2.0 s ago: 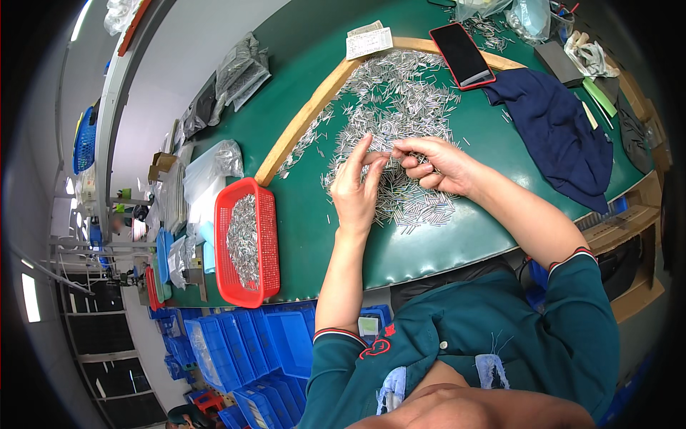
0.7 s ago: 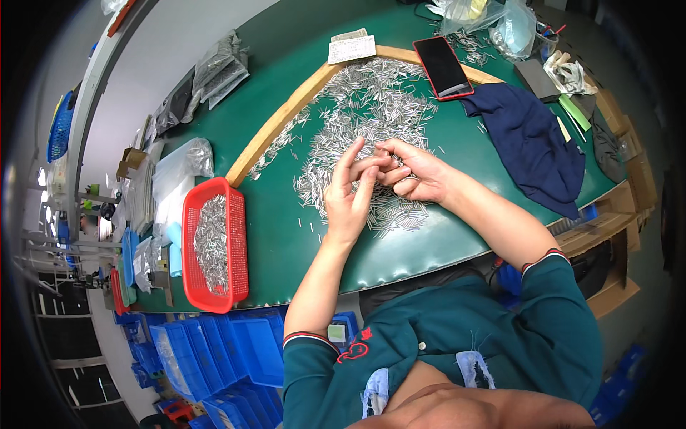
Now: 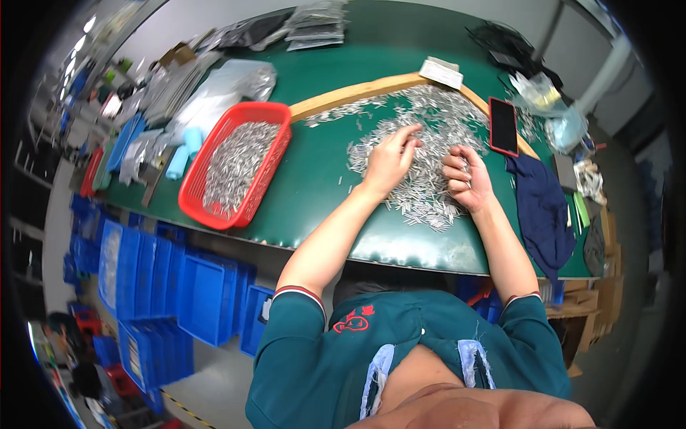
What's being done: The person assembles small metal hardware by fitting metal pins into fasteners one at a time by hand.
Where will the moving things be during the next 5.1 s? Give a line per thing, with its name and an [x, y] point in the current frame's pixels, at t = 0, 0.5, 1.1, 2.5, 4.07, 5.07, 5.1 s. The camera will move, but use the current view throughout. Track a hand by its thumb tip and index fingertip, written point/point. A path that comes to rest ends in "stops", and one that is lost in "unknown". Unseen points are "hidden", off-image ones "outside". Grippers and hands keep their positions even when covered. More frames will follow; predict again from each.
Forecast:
left hand: [413, 142]/[416, 128] [420, 146]/[417, 142] [428, 148]/[426, 125] [404, 139]/[405, 128] stops
right hand: [461, 145]/[458, 152] [378, 86]/[379, 89] [238, 90]/[244, 107] [488, 126]/[517, 128] [501, 168]/[499, 163] [453, 147]/[450, 141] [446, 148]/[443, 142]

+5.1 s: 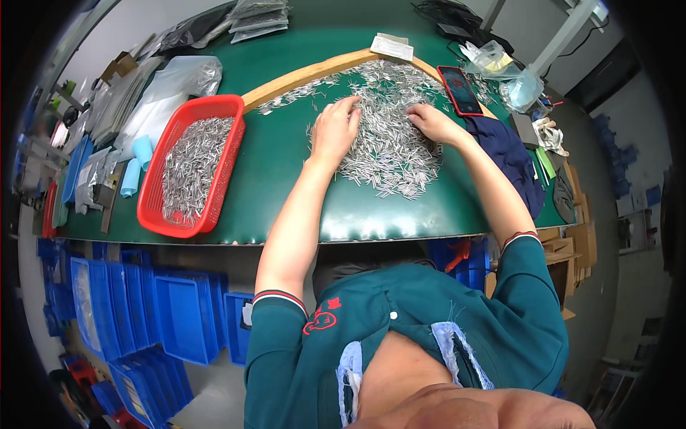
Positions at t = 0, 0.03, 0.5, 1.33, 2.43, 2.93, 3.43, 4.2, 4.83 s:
left hand: [357, 111]/[355, 101] [357, 111]/[355, 102] [306, 113]/[304, 110] [355, 98]/[349, 96] [373, 137]/[358, 119] [377, 127]/[365, 114] [377, 135]/[361, 102] [389, 115]/[376, 99] [379, 114]/[378, 126]
right hand: [409, 116]/[406, 111] [403, 117]/[398, 112] [403, 87]/[405, 84] [356, 78]/[351, 70] [416, 125]/[411, 103] [375, 105]/[372, 99] [395, 131]/[396, 104] [387, 115]/[389, 101] [398, 124]/[395, 109]

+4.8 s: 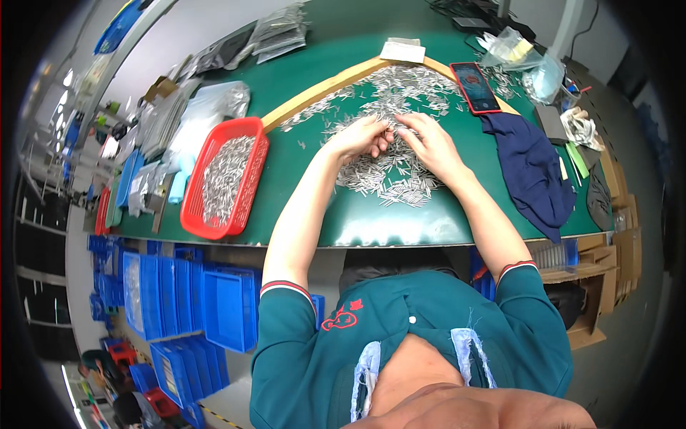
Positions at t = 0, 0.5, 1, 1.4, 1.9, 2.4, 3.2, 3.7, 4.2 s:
small bunch of silver metal pins: [391, 127] [386, 144] [384, 134] [387, 143] [391, 136] [395, 135] [389, 136] [389, 135] [395, 138]
left hand: [388, 124]/[390, 135] [388, 151]/[388, 158] [381, 133]/[388, 137] [384, 137]/[392, 149] [386, 141]/[394, 138] [389, 143]/[396, 131] [389, 138]/[395, 125] [390, 138]/[396, 125] [392, 147]/[398, 125]
right hand: [402, 132]/[400, 118] [397, 146]/[393, 141] [394, 143]/[393, 123] [397, 142]/[393, 136] [400, 136]/[401, 130] [397, 137]/[395, 141] [398, 140]/[397, 135] stops

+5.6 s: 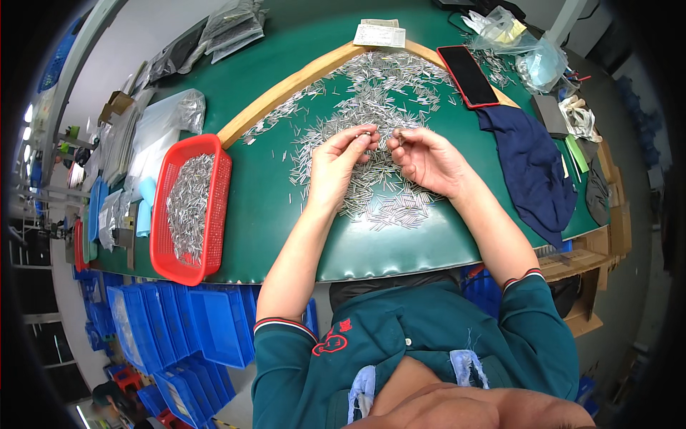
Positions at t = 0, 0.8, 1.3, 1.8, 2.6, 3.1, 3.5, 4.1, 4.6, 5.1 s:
small bunch of silver metal pins: [396, 134] [383, 143] [384, 141] [386, 144] [401, 150] [382, 145] [380, 144] [391, 141] [396, 139] [396, 138]
left hand: [365, 137]/[372, 125] [379, 146]/[383, 128] [380, 147]/[385, 127] [387, 158]/[386, 132] [369, 148]/[368, 141] [379, 153]/[382, 135] [379, 153]/[381, 133] [375, 152]/[375, 129] [357, 156]/[359, 149] [368, 143]/[372, 140]
right hand: [406, 130]/[397, 137] [391, 145]/[384, 140] [391, 142]/[386, 140] [389, 139]/[385, 151] [401, 130]/[392, 136] [387, 140]/[382, 145] [389, 143]/[384, 147] [397, 136]/[393, 144] stops

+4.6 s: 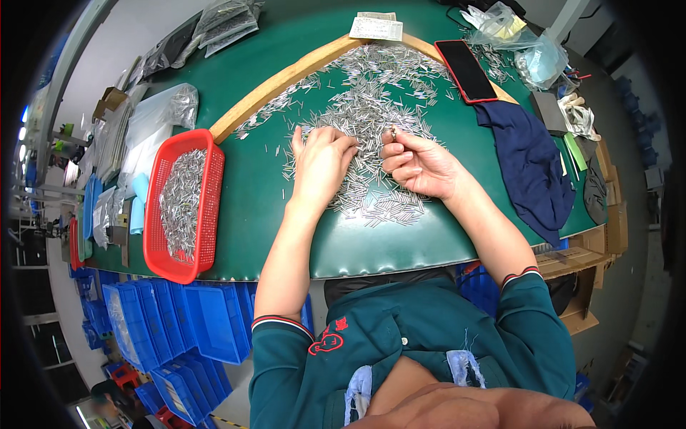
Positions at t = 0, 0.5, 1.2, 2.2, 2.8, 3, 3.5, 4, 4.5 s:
small bunch of silver metal pins: [392, 133] [392, 133] [378, 138] [374, 134] [383, 140] [385, 140] [390, 138] [402, 129] [385, 129]
left hand: [353, 151]/[354, 143] [363, 137]/[368, 134] [374, 147]/[377, 132] [372, 144]/[375, 124] [380, 151]/[380, 134] [380, 149]/[382, 133] [381, 151]/[381, 127] [376, 163]/[355, 127] [363, 138]/[366, 130]
right hand: [398, 129]/[391, 135] [398, 127]/[390, 135] [384, 136]/[380, 145] [386, 134]/[378, 137] [388, 133]/[384, 142] [389, 132]/[385, 143] [394, 129]/[387, 141] [404, 117]/[402, 129] [394, 125]/[388, 136]

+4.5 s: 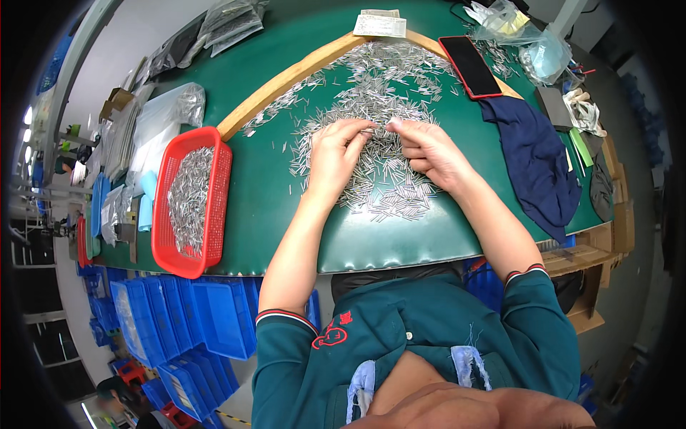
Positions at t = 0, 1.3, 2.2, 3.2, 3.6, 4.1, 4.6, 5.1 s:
small bunch of silver metal pins: [389, 125] hidden [375, 130] [373, 132] [377, 132] [373, 131] [378, 135] [382, 131]
left hand: [368, 135]/[371, 126] [397, 165]/[369, 121] [368, 136]/[366, 128] [370, 137]/[372, 123] [376, 139]/[378, 124] [373, 137]/[375, 122] [376, 140]/[378, 123] [377, 142]/[382, 124]
right hand: [398, 121]/[393, 132] [410, 130]/[415, 129] [384, 133]/[382, 131] [386, 139]/[379, 131] [388, 138]/[384, 130] [384, 143]/[382, 131] [387, 141]/[388, 132] [386, 128]/[380, 125]

